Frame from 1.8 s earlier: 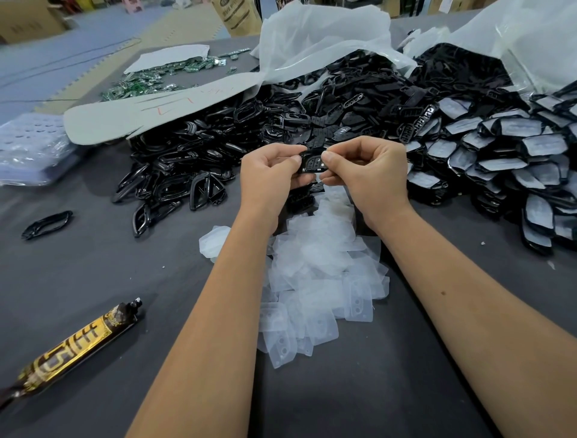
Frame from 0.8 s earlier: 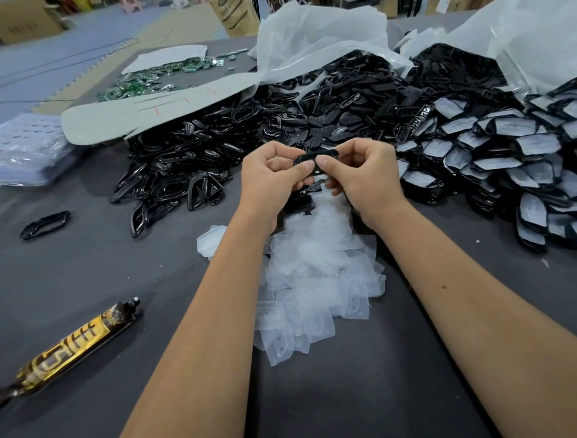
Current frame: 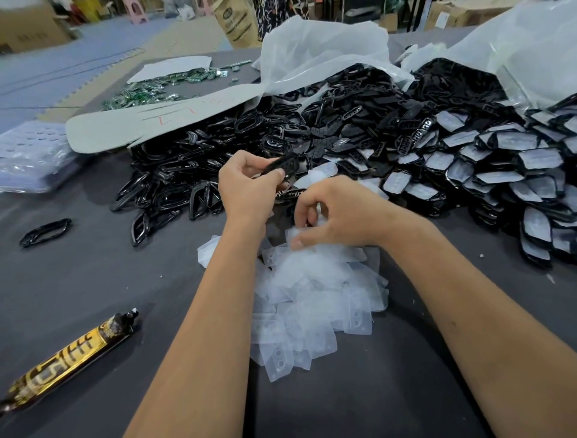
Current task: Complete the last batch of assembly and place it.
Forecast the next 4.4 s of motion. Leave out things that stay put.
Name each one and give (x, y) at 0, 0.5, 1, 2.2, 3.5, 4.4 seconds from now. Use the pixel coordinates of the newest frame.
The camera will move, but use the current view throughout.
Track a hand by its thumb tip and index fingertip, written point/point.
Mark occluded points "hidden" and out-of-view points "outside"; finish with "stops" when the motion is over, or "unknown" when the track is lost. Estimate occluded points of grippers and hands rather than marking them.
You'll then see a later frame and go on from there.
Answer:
black key fob shell: (280, 166) (279, 161) (288, 158) (297, 164) (308, 173) (316, 169)
translucent silicone pad: hidden (312, 179) (327, 170) (338, 158) (315, 174) (317, 170)
left hand: (279, 176)/(271, 170) (280, 167)/(270, 163) (281, 169)/(274, 158) (291, 176)/(294, 161) (287, 157)/(312, 161) (309, 174)/(316, 160)
right hand: (294, 245)/(306, 232) (322, 163)/(327, 178) (323, 178)/(326, 161) (338, 148)/(338, 159) (328, 162)/(332, 171) (333, 156)/(337, 167)

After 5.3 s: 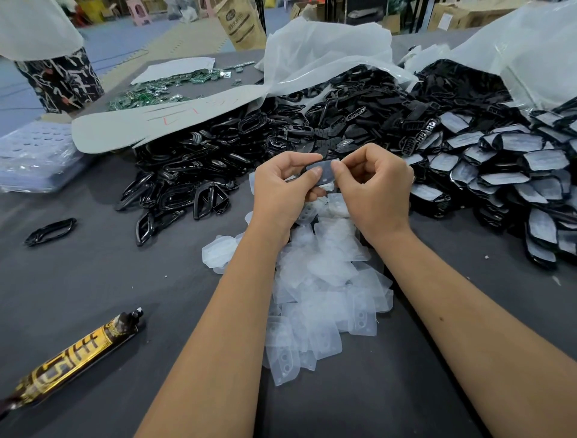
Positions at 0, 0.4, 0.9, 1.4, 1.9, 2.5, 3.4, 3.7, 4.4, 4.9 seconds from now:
black key fob shell: (320, 171) (322, 170) (328, 170) (325, 171) (322, 177) (317, 174) (316, 167) (320, 167) (320, 163) (340, 157)
left hand: (316, 173)/(317, 163) (311, 172)/(317, 162) (317, 173)/(323, 163) (314, 173)/(323, 162) (318, 180)/(317, 169) (313, 177)/(315, 168) (302, 164)/(311, 166) (306, 161)/(314, 169) (316, 172)/(311, 175) (334, 168)/(329, 166)
right hand: (338, 158)/(343, 170) (331, 162)/(343, 166) (333, 167)/(342, 171) (332, 168)/(337, 173) (337, 171)/(334, 173) (333, 164)/(332, 167) (325, 178)/(320, 160) (329, 178)/(330, 157) (333, 175)/(334, 153) (351, 173)/(353, 148)

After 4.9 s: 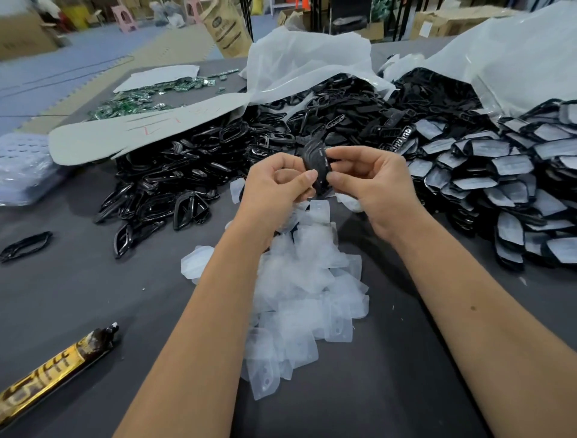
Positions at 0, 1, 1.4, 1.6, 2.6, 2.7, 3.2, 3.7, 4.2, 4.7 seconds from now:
black key fob shell: hidden hidden hidden hidden (264, 179) (267, 178) (275, 175) (279, 180) (287, 187) (287, 191)
left hand: (311, 176)/(306, 174) (337, 173)/(341, 164) (322, 167)/(315, 154) (319, 168)/(310, 151) (266, 184)/(265, 173) (262, 190)/(269, 174) (270, 186)/(276, 170) (265, 197)/(281, 177) (272, 188)/(286, 184) (270, 189)/(285, 187)
right hand: (328, 181)/(329, 157) (395, 156)/(372, 153) (335, 161)/(326, 158) (334, 159)/(330, 156) (300, 192)/(300, 180) (298, 189)/(299, 181) (301, 186)/(302, 176) (301, 191)/(294, 175) (297, 183)/(304, 185) (299, 185)/(305, 186)

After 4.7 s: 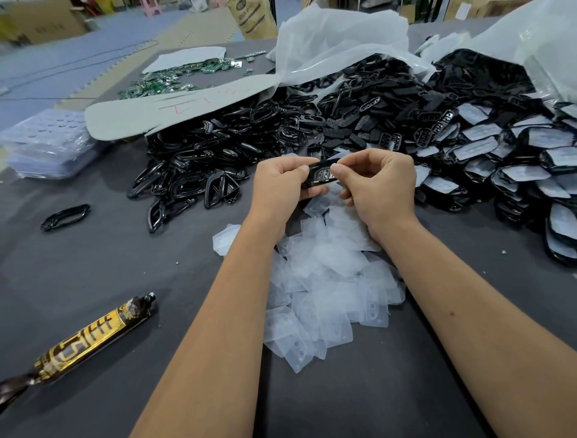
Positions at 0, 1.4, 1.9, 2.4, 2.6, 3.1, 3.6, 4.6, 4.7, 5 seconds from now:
black key fob shell: (320, 173) (326, 168) (293, 158) (307, 158) (308, 159) (314, 164) (322, 169) (328, 169) (329, 168) (324, 164)
translucent silicone pad: hidden hidden hidden (342, 161) (339, 157) (329, 159) (327, 170) (329, 170) (329, 170) (330, 163)
left hand: (302, 171)/(318, 169) (320, 179)/(324, 167) (288, 164)/(290, 153) (300, 166)/(300, 154) (302, 169)/(303, 158) (319, 168)/(321, 156) (308, 165)/(326, 158) (319, 176)/(325, 162) (318, 175)/(327, 161) (315, 169)/(320, 155)
right hand: (333, 167)/(339, 168) (333, 170)/(344, 161) (298, 214)/(305, 199) (365, 164)/(352, 149) (347, 166)/(349, 154) (341, 159)/(344, 158) (339, 162)/(345, 165) (340, 159)/(340, 163) (338, 164)/(342, 163) (349, 151)/(350, 166)

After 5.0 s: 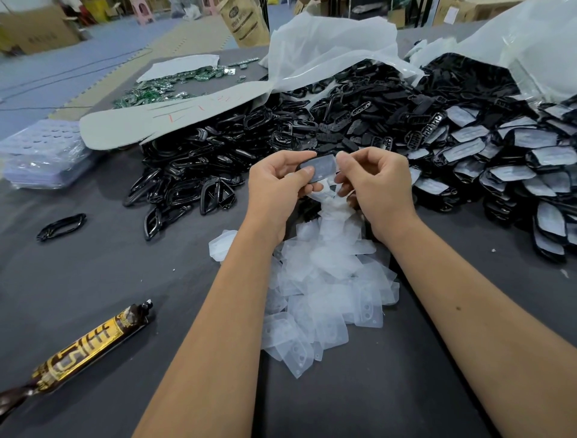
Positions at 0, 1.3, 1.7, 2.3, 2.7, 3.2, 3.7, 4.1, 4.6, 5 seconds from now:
black key fob shell: (316, 168) (278, 159) (276, 156) (276, 158) (276, 157) (280, 157) (283, 154) (294, 156) (306, 161) (309, 164)
translucent silicone pad: hidden hidden hidden hidden hidden hidden hidden (338, 157) (343, 156) (347, 148)
left hand: (309, 174)/(313, 160) (274, 167)/(271, 154) (272, 166)/(269, 153) (273, 167)/(270, 154) (274, 166)/(270, 153) (278, 165)/(275, 153) (280, 164)/(278, 152) (290, 166)/(289, 153) (300, 171)/(301, 156) (301, 175)/(305, 158)
right hand: (340, 155)/(342, 170) (297, 205)/(300, 214) (296, 188)/(317, 204) (310, 183)/(310, 182) (314, 185)/(315, 191) (295, 230)/(303, 224) (308, 225)/(312, 217) (335, 159)/(332, 154) (338, 162)/(344, 149) (345, 148)/(344, 151)

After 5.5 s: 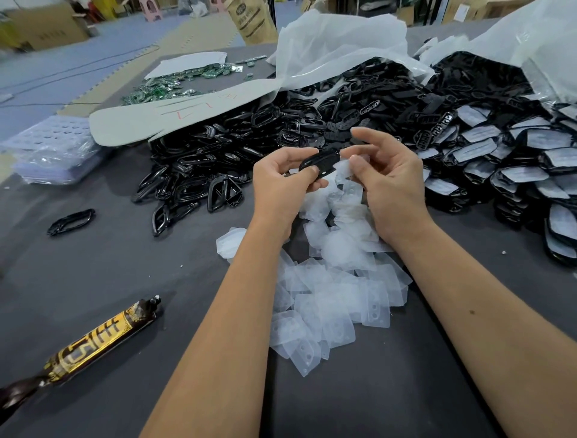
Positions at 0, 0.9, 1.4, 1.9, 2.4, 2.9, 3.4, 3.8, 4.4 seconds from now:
black key fob shell: (318, 164) (324, 169) (328, 167) (332, 169) (337, 167) (339, 170) (337, 174) (336, 173) (319, 165)
translucent silicone pad: (344, 169) (333, 166) (333, 166) (334, 169) (338, 168) (340, 171) (338, 175) (337, 174) (318, 164)
left hand: (310, 174)/(314, 158) (305, 163)/(324, 158) (323, 172)/(329, 158) (323, 168)/(330, 159) (330, 167)/(336, 158) (334, 176)/(339, 164) (333, 173)/(340, 164) (334, 180)/(337, 164) (314, 172)/(322, 158)
right hand: (352, 163)/(353, 138) (344, 162)/(348, 164) (342, 160)/(348, 165) (341, 164)/(352, 171) (345, 163)/(354, 164) (347, 168)/(349, 165) (345, 171)/(345, 169) (347, 169)/(344, 162) (322, 178)/(323, 166)

